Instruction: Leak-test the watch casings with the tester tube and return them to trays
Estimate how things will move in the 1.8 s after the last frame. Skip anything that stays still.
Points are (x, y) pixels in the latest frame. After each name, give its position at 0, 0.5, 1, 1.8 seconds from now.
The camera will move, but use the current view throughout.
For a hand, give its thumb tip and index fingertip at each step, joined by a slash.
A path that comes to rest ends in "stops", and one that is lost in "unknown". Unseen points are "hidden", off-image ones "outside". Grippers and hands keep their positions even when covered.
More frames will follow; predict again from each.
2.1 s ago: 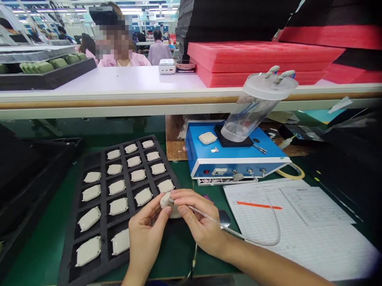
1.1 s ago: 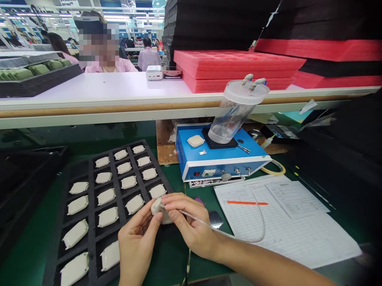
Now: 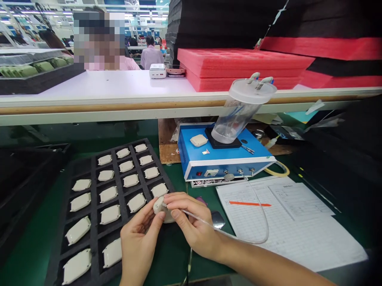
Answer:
beige watch casing: (162, 208) (161, 208) (162, 208) (84, 169)
thin clear tester tube: (238, 238) (237, 238) (238, 238) (243, 279)
left hand: (166, 212)/(159, 198) (166, 211)/(159, 198) (165, 210)/(159, 198) (83, 162)/(84, 169)
right hand: (173, 210)/(165, 211) (173, 209)/(165, 211) (173, 209)/(164, 210) (189, 262)/(179, 252)

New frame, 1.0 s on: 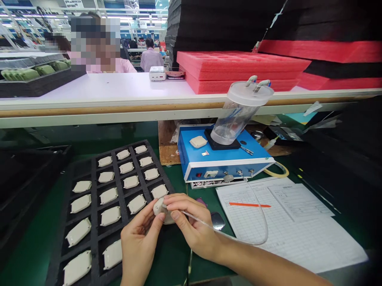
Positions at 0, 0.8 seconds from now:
beige watch casing: (162, 210) (85, 171)
thin clear tester tube: (237, 239) (243, 281)
left hand: (165, 212)/(159, 200) (83, 164)/(84, 171)
right hand: (173, 211)/(164, 212) (189, 264)/(179, 254)

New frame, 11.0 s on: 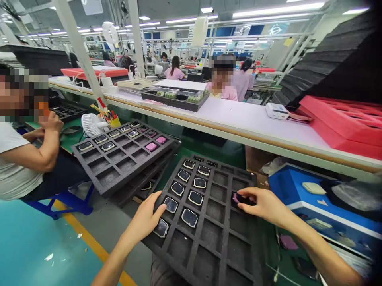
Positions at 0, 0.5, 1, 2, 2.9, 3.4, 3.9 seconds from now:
black foam tray, partly filled: (209, 222) (207, 221) (204, 221) (179, 201) (189, 205) (185, 214) (183, 221)
purple watch casing with dark screen: (240, 199) (133, 159) (140, 154) hidden hidden hidden (157, 145)
beige watch casing with dark screen: (200, 183) (201, 185) (199, 196) (178, 159) (190, 169) (185, 176) (181, 182)
beige watch casing with dark screen: (177, 188) (180, 191) (176, 202) (146, 172) (159, 181) (153, 187) (149, 192)
beige watch casing with dark screen: (189, 164) (189, 165) (189, 165) (167, 138) (184, 145) (176, 152) (170, 156)
beige watch casing with dark screen: (196, 198) (198, 201) (194, 215) (169, 179) (180, 192) (176, 199) (173, 204)
beige watch casing with dark screen: (190, 218) (193, 220) (184, 217) (158, 208) (168, 224) (165, 231) (162, 235)
beige watch casing with dark screen: (170, 205) (174, 207) (167, 224) (132, 199) (144, 210) (139, 215) (135, 219)
beige watch casing with dark screen: (184, 175) (185, 178) (182, 187) (157, 153) (172, 160) (165, 167) (161, 171)
left hand: (164, 202)/(165, 192) (165, 207)/(165, 196) (166, 203)/(166, 194) (120, 197)/(124, 189) unknown
right hand: (239, 203)/(237, 197) (139, 160)/(130, 160) (136, 156)/(138, 153) (261, 189)/(239, 184) (248, 218)/(236, 194) (228, 191)/(220, 184) (224, 184)/(227, 183)

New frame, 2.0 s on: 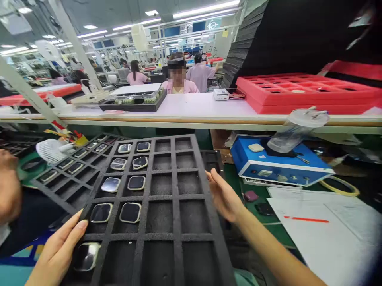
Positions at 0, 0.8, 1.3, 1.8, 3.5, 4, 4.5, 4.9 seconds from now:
black foam tray, partly filled: (149, 199) (154, 199) (158, 207) (161, 215) hidden (168, 195) (168, 213) (169, 214)
purple watch casing: (251, 195) (251, 195) (251, 195) (251, 195) (252, 188) (266, 199) (238, 182) (98, 186)
dark watch casing: (264, 209) (264, 209) (264, 209) (264, 209) (264, 209) (276, 209) (253, 183) (183, 182)
beige watch casing with dark screen: (140, 163) (150, 168) (152, 176) (153, 182) hidden (161, 174) (159, 183) (157, 187)
beige watch casing with dark screen: (110, 184) (119, 188) (122, 195) (125, 201) hidden (142, 186) (141, 196) (142, 199)
beige watch casing with dark screen: (124, 148) (134, 150) (136, 157) (137, 162) hidden (154, 159) (149, 169) (150, 167)
beige watch casing with dark screen: (136, 183) (143, 191) (147, 197) (150, 204) hidden (159, 189) (158, 199) (159, 202)
beige watch casing with dark screen: (130, 212) (139, 222) (142, 229) (144, 235) hidden (156, 207) (152, 219) (153, 223)
beige watch casing with dark screen: (101, 213) (113, 217) (114, 225) (115, 231) hidden (137, 203) (132, 215) (133, 220)
beige watch casing with dark screen: (118, 164) (127, 166) (130, 173) (132, 179) hidden (148, 171) (145, 181) (146, 185)
right hand: (208, 165)/(197, 167) (201, 191)/(196, 176) (194, 176)/(188, 172) (195, 171)/(198, 169) (257, 193)/(243, 184) (272, 204)/(258, 197) (235, 188)/(226, 181) (105, 188)/(91, 187)

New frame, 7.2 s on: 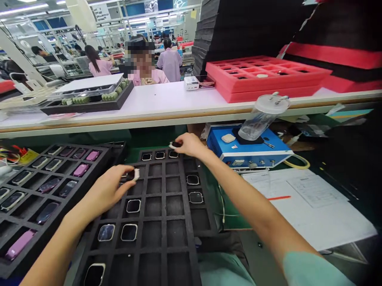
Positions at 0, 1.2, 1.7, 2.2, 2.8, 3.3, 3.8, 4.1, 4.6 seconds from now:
black foam tray, partly filled: (143, 222) (147, 236) (134, 234) (118, 230) (159, 217) (145, 221) (126, 226) (168, 210) (165, 217)
beige watch casing with dark screen: hidden hidden (177, 137) (190, 159) hidden hidden hidden hidden hidden
beige watch casing with dark screen: (134, 206) (133, 211) (118, 213) (97, 214) (143, 205) (205, 200) (207, 230) hidden hidden
beige watch casing with dark screen: (129, 232) (128, 240) (116, 248) (99, 260) (148, 232) (130, 240) (106, 251) (157, 219) (126, 190)
beige watch casing with dark screen: (106, 232) (104, 245) (82, 260) outside (121, 241) (97, 252) (63, 269) (135, 220) (139, 223)
beige watch casing with dark screen: hidden (115, 196) (93, 198) (58, 200) (121, 193) (101, 195) (74, 199) (136, 182) (134, 189)
left hand: (136, 181)/(135, 173) (96, 244)/(104, 238) unknown

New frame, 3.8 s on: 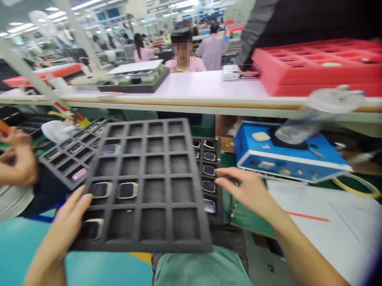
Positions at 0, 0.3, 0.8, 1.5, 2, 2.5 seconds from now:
black foam tray, partly filled: (143, 179) (177, 181) (174, 187) stops
beige watch casing with dark screen: (127, 190) (164, 186) (141, 157) hidden hidden hidden
beige watch casing with dark screen: (100, 190) (146, 182) (146, 185) (120, 173) (76, 156) (88, 151)
beige watch casing with dark screen: (111, 149) (155, 154) (153, 159) (153, 159) (155, 159) (93, 133)
left hand: (103, 189)/(105, 181) (140, 183)/(143, 172) (149, 192)/(148, 184) (121, 177)/(126, 170) (83, 159)/(92, 153) (96, 151)/(98, 146)
right hand: (216, 181)/(211, 177) (169, 183)/(167, 181) (138, 163)/(141, 162) (149, 150)/(149, 150) (158, 161)/(157, 160) (88, 133)/(95, 136)

